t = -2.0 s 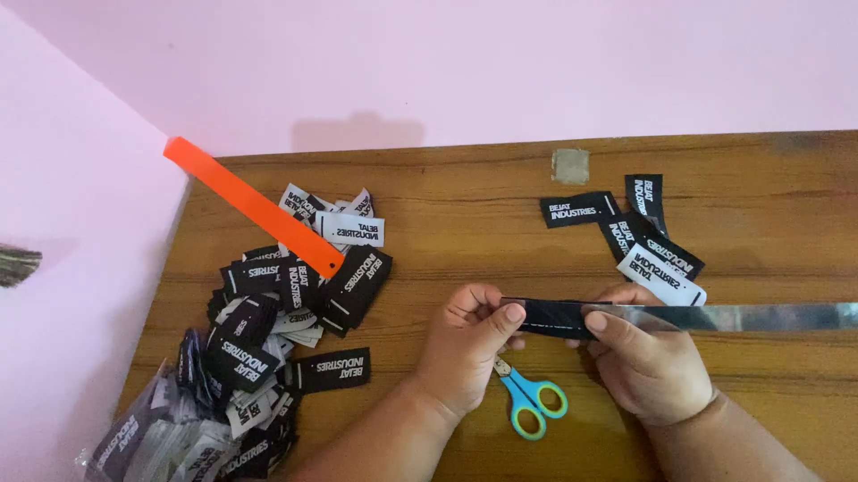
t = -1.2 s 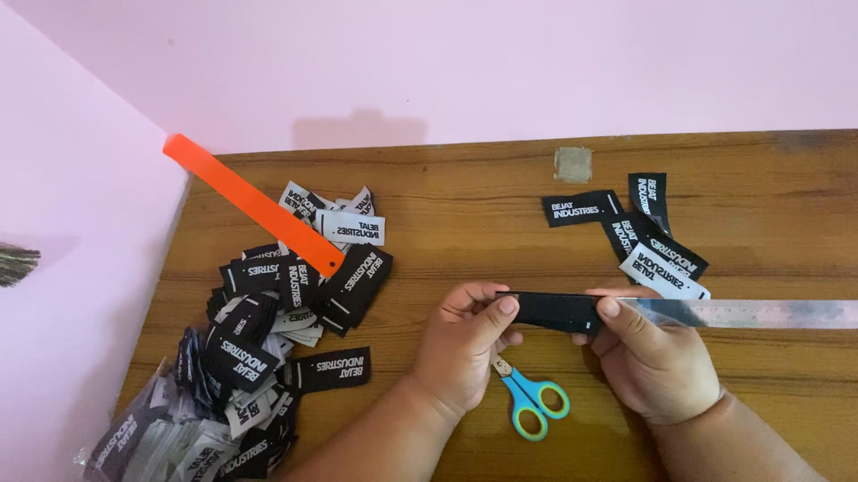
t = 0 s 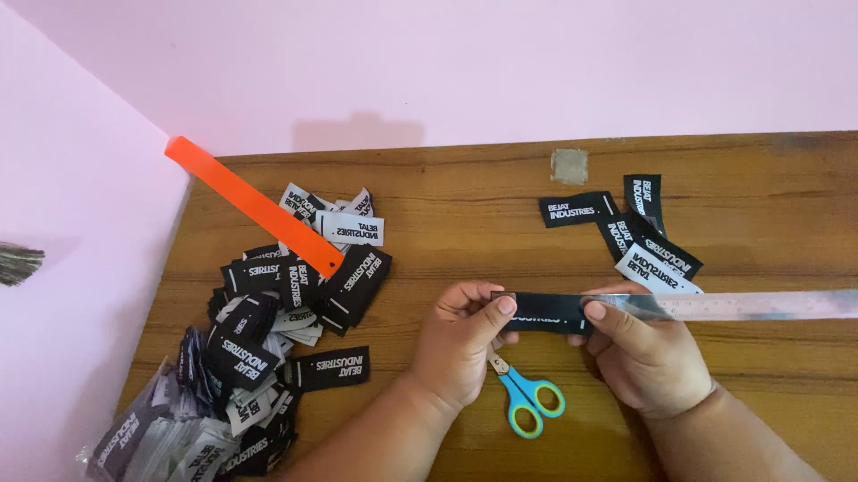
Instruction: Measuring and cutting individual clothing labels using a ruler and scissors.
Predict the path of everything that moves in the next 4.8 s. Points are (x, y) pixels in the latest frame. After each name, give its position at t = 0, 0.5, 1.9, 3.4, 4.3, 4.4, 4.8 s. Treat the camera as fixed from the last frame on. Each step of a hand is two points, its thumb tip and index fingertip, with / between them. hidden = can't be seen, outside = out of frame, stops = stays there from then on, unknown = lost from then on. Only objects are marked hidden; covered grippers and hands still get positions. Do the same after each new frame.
right hand: (593, 304)/(584, 305) (596, 309)/(597, 299) (602, 313)/(599, 302) (594, 306)/(596, 288) stops

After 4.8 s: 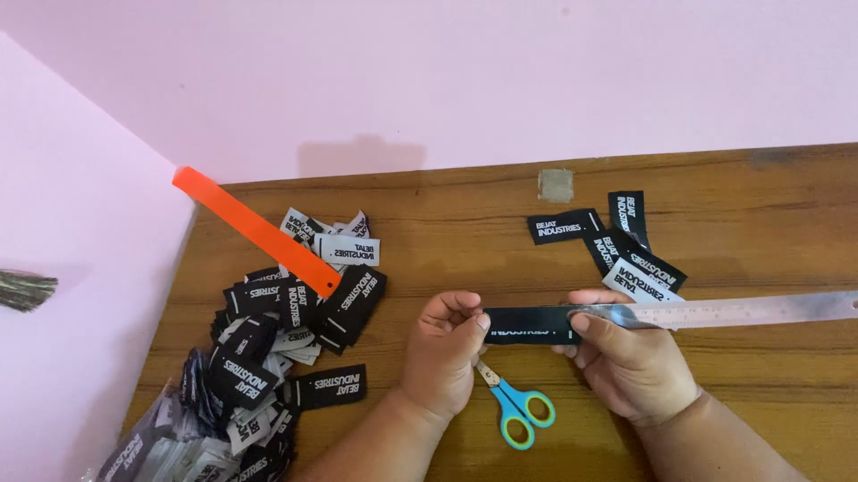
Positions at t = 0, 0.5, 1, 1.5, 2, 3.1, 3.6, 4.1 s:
steel ruler: (670, 316) (667, 314) (667, 314) (673, 308) (708, 302) (698, 325) stops
black clothing label: (531, 328) (529, 326) (529, 326) (546, 380) (525, 364) (537, 352) stops
left hand: (484, 319)/(474, 306) (482, 319)/(472, 304) (483, 321)/(474, 306) (522, 368)/(542, 339) (525, 346)/(525, 338) (517, 342)/(518, 333) stops
right hand: (579, 319)/(577, 298) (580, 321)/(582, 297) (579, 321)/(585, 300) (561, 356)/(554, 336) (564, 332)/(557, 314) (562, 335)/(553, 334) (557, 336)/(544, 333) (561, 336)/(552, 327)

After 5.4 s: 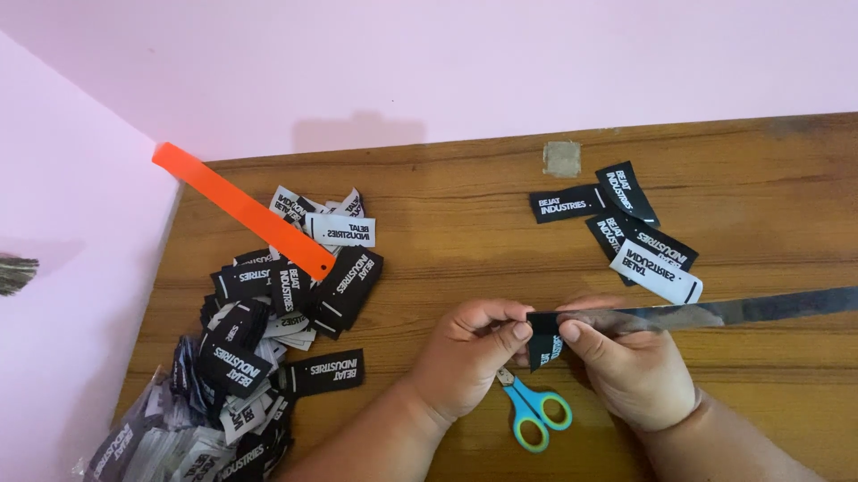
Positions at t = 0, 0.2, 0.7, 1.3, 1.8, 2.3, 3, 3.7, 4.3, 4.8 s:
steel ruler: (713, 313) (713, 313) (715, 315) (708, 308) (710, 319) (703, 309) (699, 318) (676, 312) stops
black clothing label: (544, 343) (545, 343) (544, 344) (542, 350) (535, 346) (520, 304) (532, 319) (542, 315) stops
left hand: (525, 328)/(526, 319) (525, 327)/(527, 318) (525, 329)/(525, 320) (526, 338)/(533, 320) (519, 327)/(509, 325) (480, 298)/(467, 299) (522, 324)/(518, 319) (506, 310)/(500, 302) stops
right hand: (567, 326)/(563, 317) (566, 326)/(563, 313) (567, 326)/(565, 315) (557, 335)/(547, 333) (546, 343)/(540, 344) (557, 331)/(546, 334) (562, 341)/(542, 314) (581, 305)/(561, 322) (582, 303)/(561, 309) (576, 313)/(560, 308)

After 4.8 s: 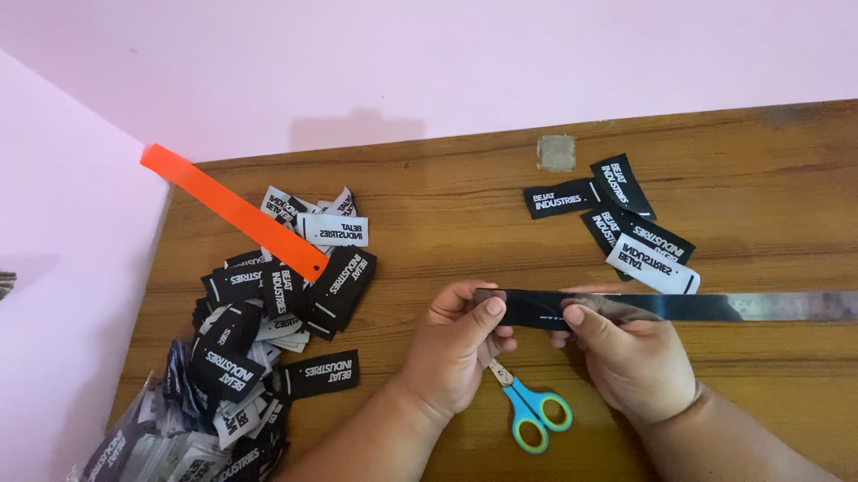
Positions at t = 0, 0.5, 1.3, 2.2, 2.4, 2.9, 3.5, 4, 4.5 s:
steel ruler: (668, 307) (675, 305) (677, 305) (673, 302) (674, 301) (675, 300) (686, 282) (694, 299) (707, 309)
black clothing label: (535, 312) (537, 313) (537, 312) (535, 310) (536, 310) (537, 310) (561, 357) (531, 341) (536, 354)
left hand: (498, 305)/(491, 298) (499, 308)/(491, 300) (498, 308)/(489, 299) (495, 304)/(482, 291) (495, 303)/(482, 292) (496, 305)/(480, 298) (520, 336)/(527, 312) (512, 319)/(517, 305) (531, 339)/(511, 330)
right hand: (572, 310)/(556, 305) (575, 309)/(566, 301) (577, 306)/(567, 297) (578, 306)/(576, 279) (577, 304)/(567, 283) (578, 303)/(572, 284) (583, 322)/(568, 305) (588, 303)/(575, 282) (570, 318)/(552, 304)

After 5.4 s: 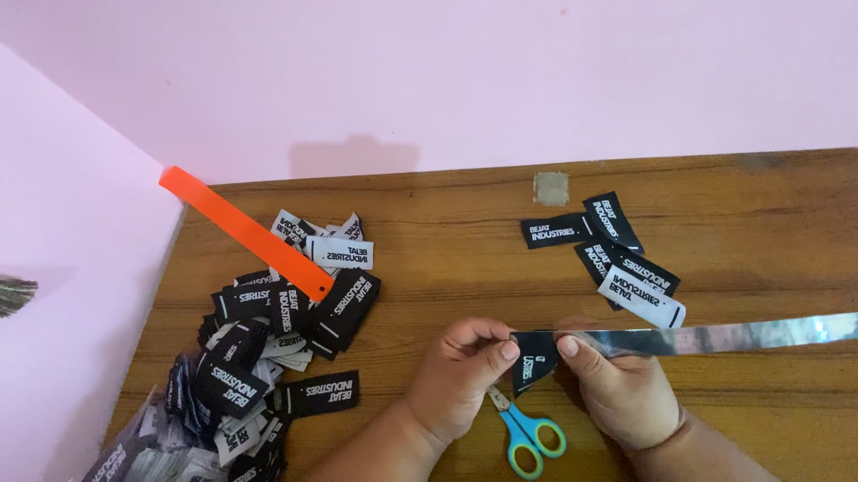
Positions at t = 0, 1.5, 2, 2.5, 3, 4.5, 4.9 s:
steel ruler: (700, 339) (708, 344) (702, 343) (701, 343) (704, 341) (713, 346) (717, 351)
left hand: (512, 349)/(507, 337) (514, 351)/(509, 344) (515, 350)/(511, 341) (519, 351)/(514, 342) (518, 350)/(513, 341) (516, 352)/(525, 333) (522, 356)/(524, 342)
right hand: (566, 338)/(553, 345) (551, 351)/(535, 346) (552, 349)/(535, 343) (554, 348)/(537, 345) (553, 348)/(537, 339) (544, 356)/(523, 345) (541, 359)/(522, 345)

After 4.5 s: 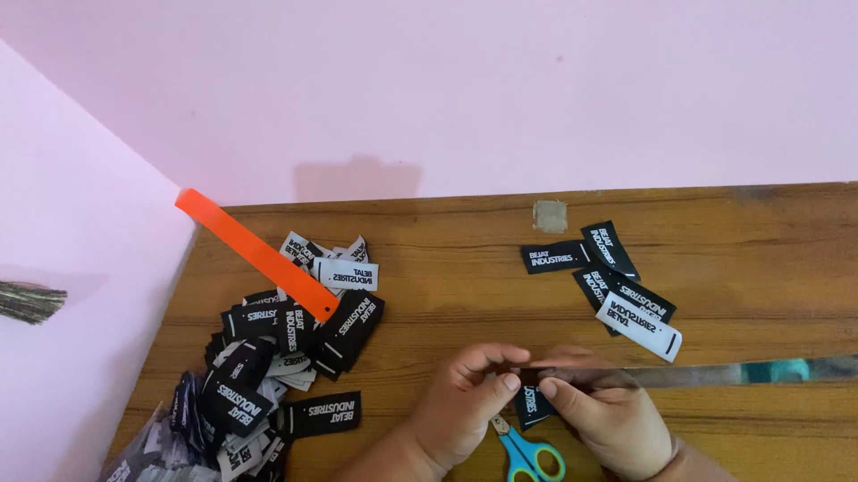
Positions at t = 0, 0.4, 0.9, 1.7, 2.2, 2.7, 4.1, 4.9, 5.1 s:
steel ruler: (705, 375) (709, 380) (709, 374) (701, 364) (685, 368) (672, 383) (667, 369) stops
black clothing label: (532, 400) (531, 402) (533, 397) (536, 386) (538, 371) (525, 360) stops
left hand: (516, 377)/(524, 358) (521, 381)/(523, 367) (520, 378)/(513, 366) (526, 381)/(520, 370) (518, 376)/(511, 363) (495, 351)/(492, 352) (496, 355)/(493, 347) stops
right hand: (543, 381)/(523, 370) (539, 384)/(521, 370) (543, 380)/(527, 363) (548, 371)/(528, 366) (532, 391)/(544, 317) (557, 371)/(566, 357) (569, 356)/(555, 357) (571, 363)/(569, 353) (571, 363)/(566, 356)

